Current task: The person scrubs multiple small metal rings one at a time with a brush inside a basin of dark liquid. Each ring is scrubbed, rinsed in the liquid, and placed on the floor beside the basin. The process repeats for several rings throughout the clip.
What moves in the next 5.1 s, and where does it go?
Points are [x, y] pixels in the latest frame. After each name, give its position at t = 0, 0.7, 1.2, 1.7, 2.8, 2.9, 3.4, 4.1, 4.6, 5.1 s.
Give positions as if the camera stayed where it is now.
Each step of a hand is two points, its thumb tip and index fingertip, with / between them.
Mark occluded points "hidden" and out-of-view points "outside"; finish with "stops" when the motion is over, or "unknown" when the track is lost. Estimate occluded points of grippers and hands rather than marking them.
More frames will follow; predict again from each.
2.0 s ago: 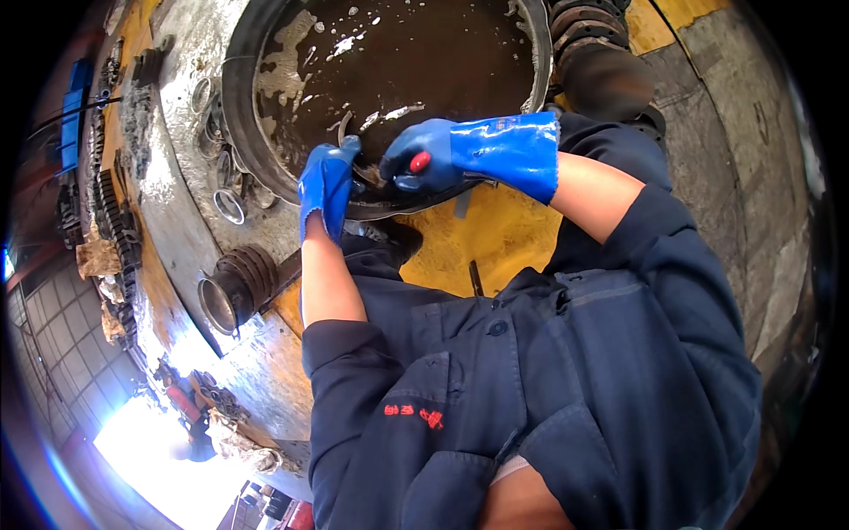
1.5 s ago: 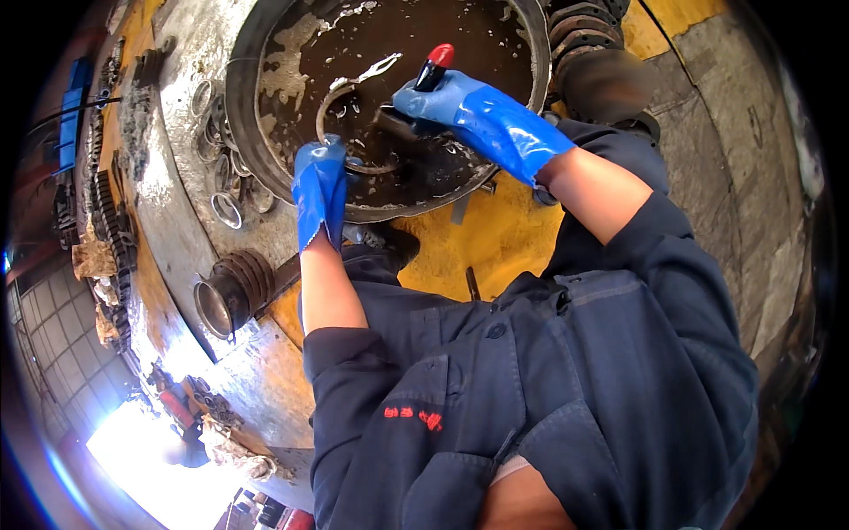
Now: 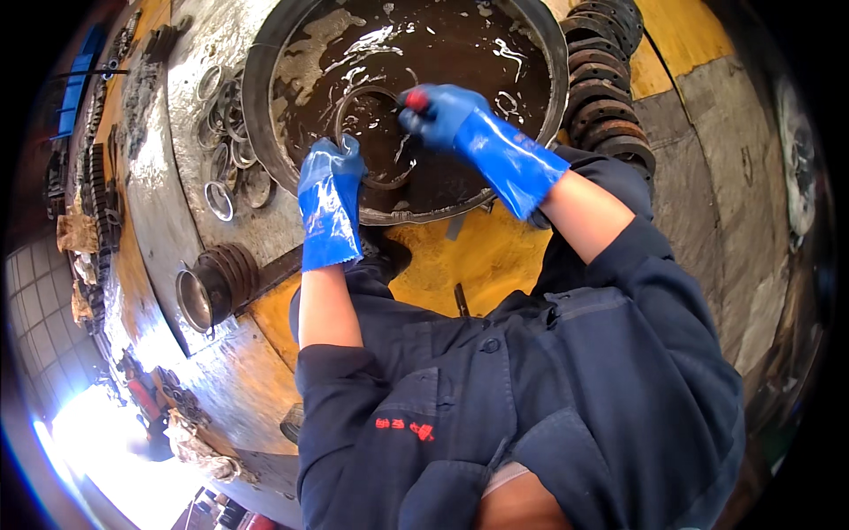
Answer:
large metal ring: [377, 136] [384, 129] [378, 126] [374, 117] [383, 122] [381, 120] [375, 120] [368, 115] [365, 92] [388, 131]
black brush with red tip: [409, 106] [419, 130] [405, 142] [397, 142] [417, 102] [425, 109] [401, 115] [418, 110] [438, 109] [426, 130]
left hand: [346, 140]/[342, 164] [357, 134]/[343, 145] [352, 134]/[340, 147] [357, 137]/[341, 151] [357, 131]/[344, 143] [356, 130]/[342, 140] [353, 133]/[340, 145] [341, 133]/[334, 145] [336, 127]/[343, 124] [376, 137]/[363, 114]
right hand: [406, 117]/[405, 109] [409, 137]/[413, 141] [404, 151]/[410, 137] [401, 136]/[371, 124] [413, 116]/[415, 102] [408, 119]/[417, 118] [401, 122]/[392, 101] [404, 113]/[405, 121] [408, 106]/[417, 120] [425, 129]/[423, 116]

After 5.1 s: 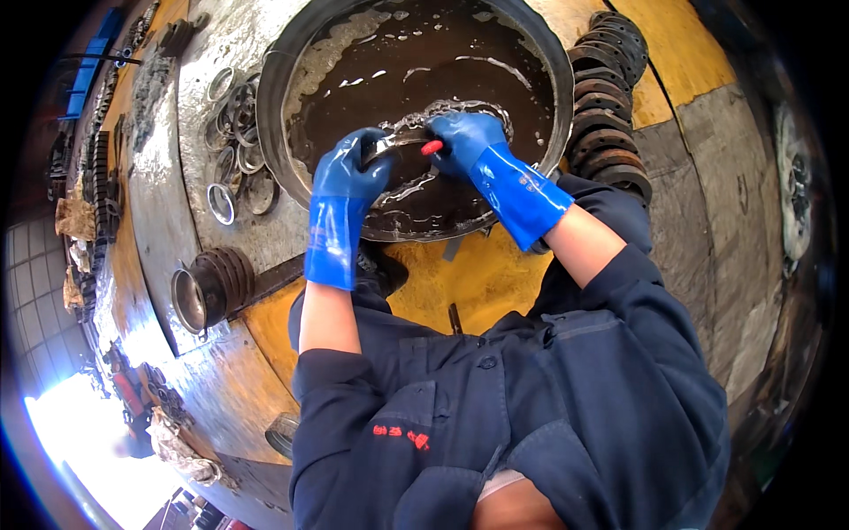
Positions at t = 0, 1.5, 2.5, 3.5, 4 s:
large metal ring: [398, 148] [371, 153] [373, 144] [366, 152] [364, 142]
black brush with red tip: [435, 150] [406, 164] [414, 164] [417, 122] [407, 164]
left hand: [386, 153]/[375, 130] [358, 140]/[350, 135] [357, 139]/[350, 136] [340, 139]/[333, 135] [335, 136]/[329, 136]
right hand: [434, 149]/[433, 136] [399, 168]/[407, 169] [396, 166]/[401, 175] [426, 130]/[398, 116] [393, 166]/[391, 162]

